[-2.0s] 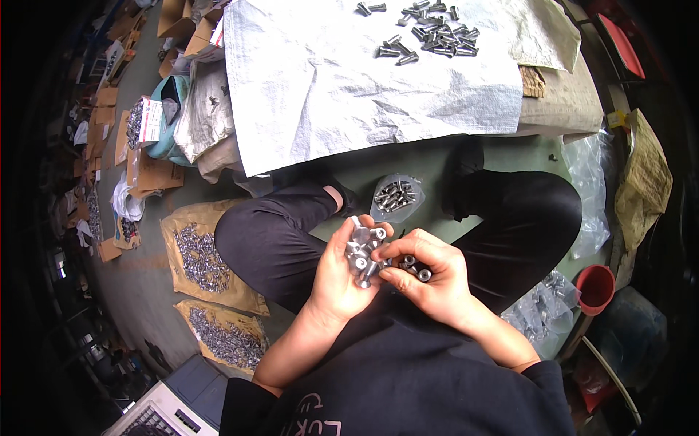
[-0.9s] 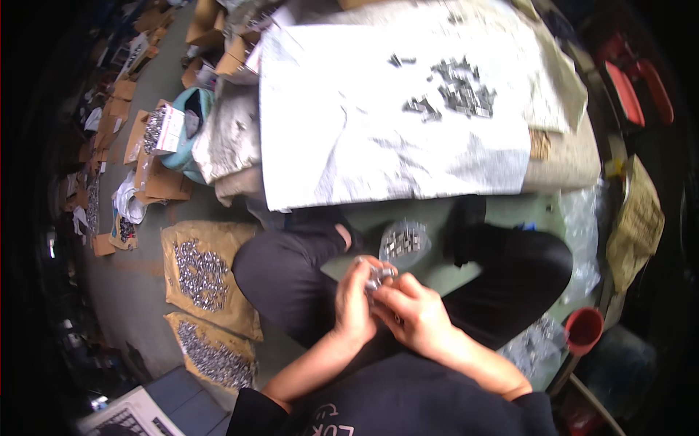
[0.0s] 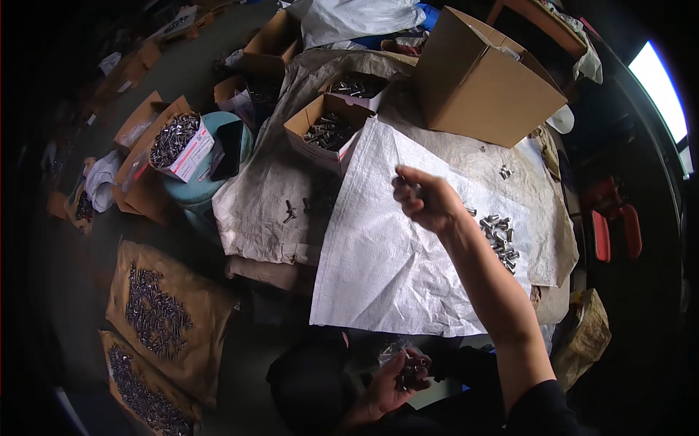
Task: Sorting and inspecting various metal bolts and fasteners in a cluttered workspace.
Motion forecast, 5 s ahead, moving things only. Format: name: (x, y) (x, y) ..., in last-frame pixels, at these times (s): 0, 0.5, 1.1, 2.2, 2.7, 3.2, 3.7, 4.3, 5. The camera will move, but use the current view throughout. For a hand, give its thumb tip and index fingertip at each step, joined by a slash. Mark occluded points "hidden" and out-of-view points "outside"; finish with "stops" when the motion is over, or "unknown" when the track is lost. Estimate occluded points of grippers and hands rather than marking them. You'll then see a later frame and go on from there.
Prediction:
handful of steel bolts: (411, 374) (411, 395) (414, 425) outside (397, 433) outside (399, 431) (399, 435) (416, 420)
small bunch of steel bolts: hidden (461, 388) (453, 422) (451, 419) (440, 420) (439, 426) (444, 420) (445, 413) (447, 411)
left hand: (398, 352)/(414, 353) (428, 395)/(427, 384) (427, 426)/(427, 415) (413, 431)/(418, 418) (398, 413)/(412, 415) (403, 414)/(417, 418) (392, 403)/(414, 418) (387, 402)/(413, 417) (401, 407)/(427, 395)
right hand: (405, 168)/(402, 174) (444, 400)/(444, 383) (433, 432)/(440, 421) (440, 427)/(437, 420) (426, 430)/(426, 422) (423, 429)/(429, 419) (431, 428)/(430, 421) (434, 419)/(431, 413) (453, 401)/(443, 397)

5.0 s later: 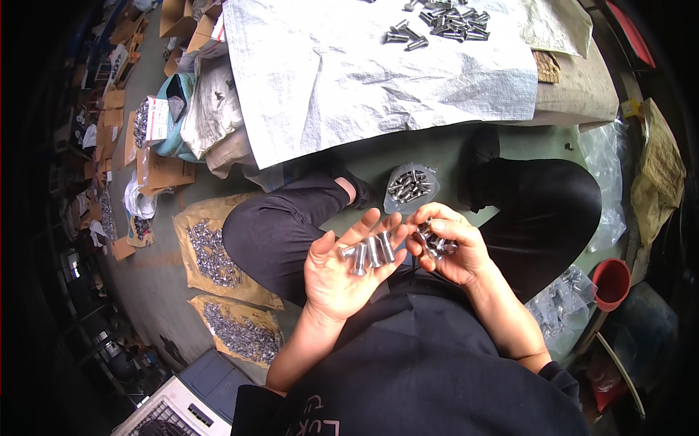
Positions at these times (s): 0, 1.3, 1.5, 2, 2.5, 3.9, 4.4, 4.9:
handful of steel bolts: (368, 253) (372, 234) (363, 223) (363, 221) (364, 222) (392, 238) (396, 255) (398, 244)
few steel bolts: hidden hidden hidden hidden hidden (323, 234) (337, 232) (312, 221)
left hand: (330, 230)/(378, 212) (340, 214)/(361, 192) (327, 212)/(346, 182) (310, 211)/(325, 172) (288, 219)/(312, 172) (310, 244)/(313, 176) (372, 224)/(370, 206) (290, 201)/(317, 191)
right hand: (437, 222)/(421, 218) (431, 198)/(402, 190) (420, 189)/(384, 182) (413, 173)/(379, 166) (410, 176)/(369, 171) (405, 199)/(369, 202) (393, 214)/(365, 232) (409, 197)/(362, 201)

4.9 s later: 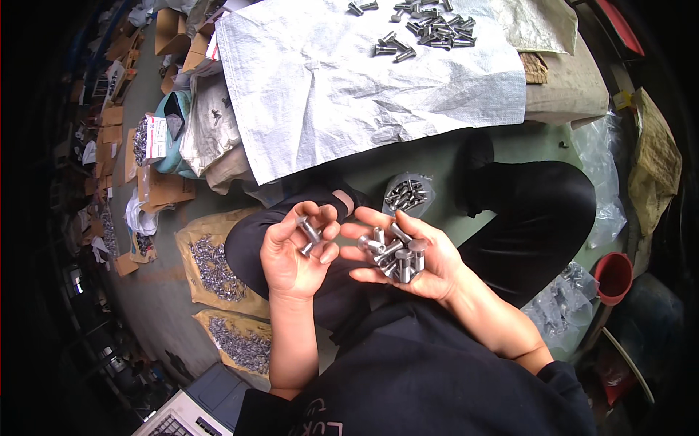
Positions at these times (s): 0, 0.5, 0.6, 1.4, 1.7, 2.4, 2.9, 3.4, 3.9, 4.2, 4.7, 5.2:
handful of steel bolts: (394, 254) (400, 252) (400, 250) (401, 248) (398, 247) (399, 247) (400, 245) (394, 242) (396, 245) (396, 246) (399, 236) (402, 228)
few steel bolts: (310, 235) (342, 273) (350, 272) (345, 248) (320, 260) (325, 251) (326, 258) (366, 274) (339, 257) (334, 248) (334, 255) (365, 269)
left hand: (288, 217)/(313, 206) (376, 269)/(368, 244) (382, 268)/(376, 241) (338, 252)/(342, 236) (314, 265)/(322, 253) (314, 246)/(333, 228) (313, 242)/(331, 219) (398, 265)/(377, 257) (364, 247)/(352, 246) (356, 241)/(346, 239) (369, 251)/(360, 244) (383, 257)/(374, 254)
right hand: (402, 208)/(358, 214) (402, 210)/(354, 205) (402, 209)/(354, 204) (403, 204)/(353, 204) (403, 204)/(354, 205) (404, 208)/(361, 196) (404, 205)/(363, 195) (400, 205)/(363, 200) (405, 205)/(361, 202) (404, 207)/(358, 207) (414, 201)/(366, 200) (423, 195)/(381, 182)

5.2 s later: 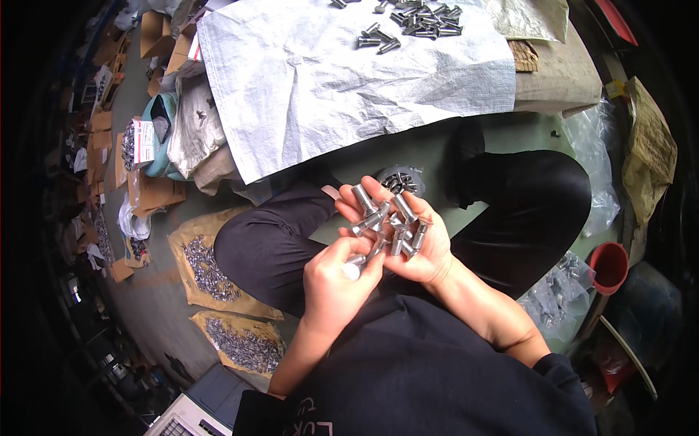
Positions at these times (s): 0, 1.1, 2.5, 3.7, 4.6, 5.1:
handful of steel bolts: (390, 223) (385, 227) (385, 231) (401, 227) (469, 218) (422, 217)
few steel bolts: (354, 266) (344, 247) (319, 267) (326, 251) (395, 194) hidden
left hand: (372, 253)/(362, 250) (363, 235)/(353, 228) (325, 239)/(342, 250) (297, 231)/(332, 201) (388, 180)/(397, 181) (388, 202)/(420, 205)
right hand: (410, 189)/(366, 177) (401, 194)/(355, 188) (399, 198)/(349, 192) (417, 199)/(368, 189) (482, 197)/(459, 189) (433, 206)/(420, 200)

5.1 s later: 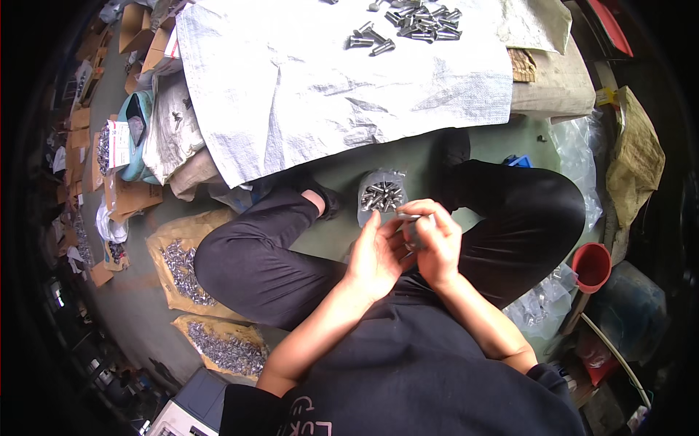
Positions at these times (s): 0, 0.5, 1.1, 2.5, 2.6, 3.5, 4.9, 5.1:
handful of steel bolts: (413, 232) (383, 234) (370, 243) (365, 247) (364, 248) (354, 237) (353, 250) (352, 253)
left hand: (376, 213)/(408, 215) (355, 213)/(379, 191) (333, 222)/(375, 186) (327, 232)/(369, 186) (329, 236)/(369, 187) (323, 227)/(361, 183) (323, 235)/(362, 198) (321, 237)/(359, 201)
right hand: (424, 221)/(411, 213) (464, 208)/(438, 199) (415, 257)/(427, 238) (384, 272)/(398, 249) (385, 268)/(396, 248) (381, 255)/(385, 242) (390, 251)/(391, 229) (390, 254)/(388, 231)

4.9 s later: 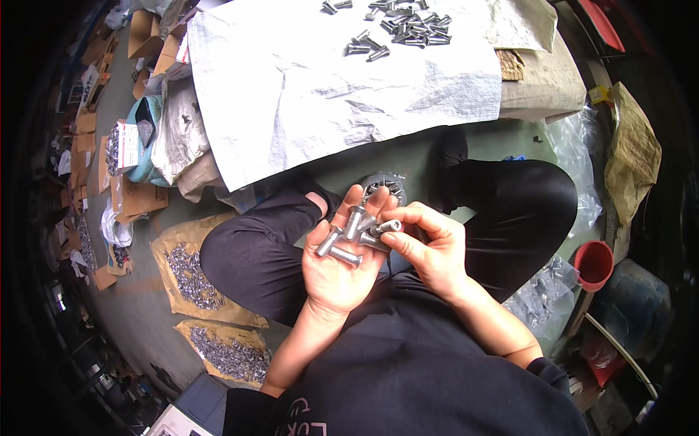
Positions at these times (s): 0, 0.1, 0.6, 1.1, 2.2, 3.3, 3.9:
handful of steel bolts: (352, 237) (351, 239) (341, 230) (337, 199) (322, 192) (348, 212) (369, 234)
single steel bolt: (388, 227) (387, 228) (381, 228) (336, 113) hidden hidden hidden
left hand: (323, 222)/(359, 188) (321, 224)/(357, 191) (314, 217)/(346, 187) (321, 185)/(329, 166) (293, 176)/(306, 144) (321, 218)/(323, 173) (374, 250)/(374, 218)
right hand: (387, 239)/(387, 217) (386, 241)/(384, 219) (385, 239)/(384, 219) (336, 101)/(338, 106) (373, 143)/(350, 130) (367, 162)/(330, 159) (362, 184)/(346, 186)

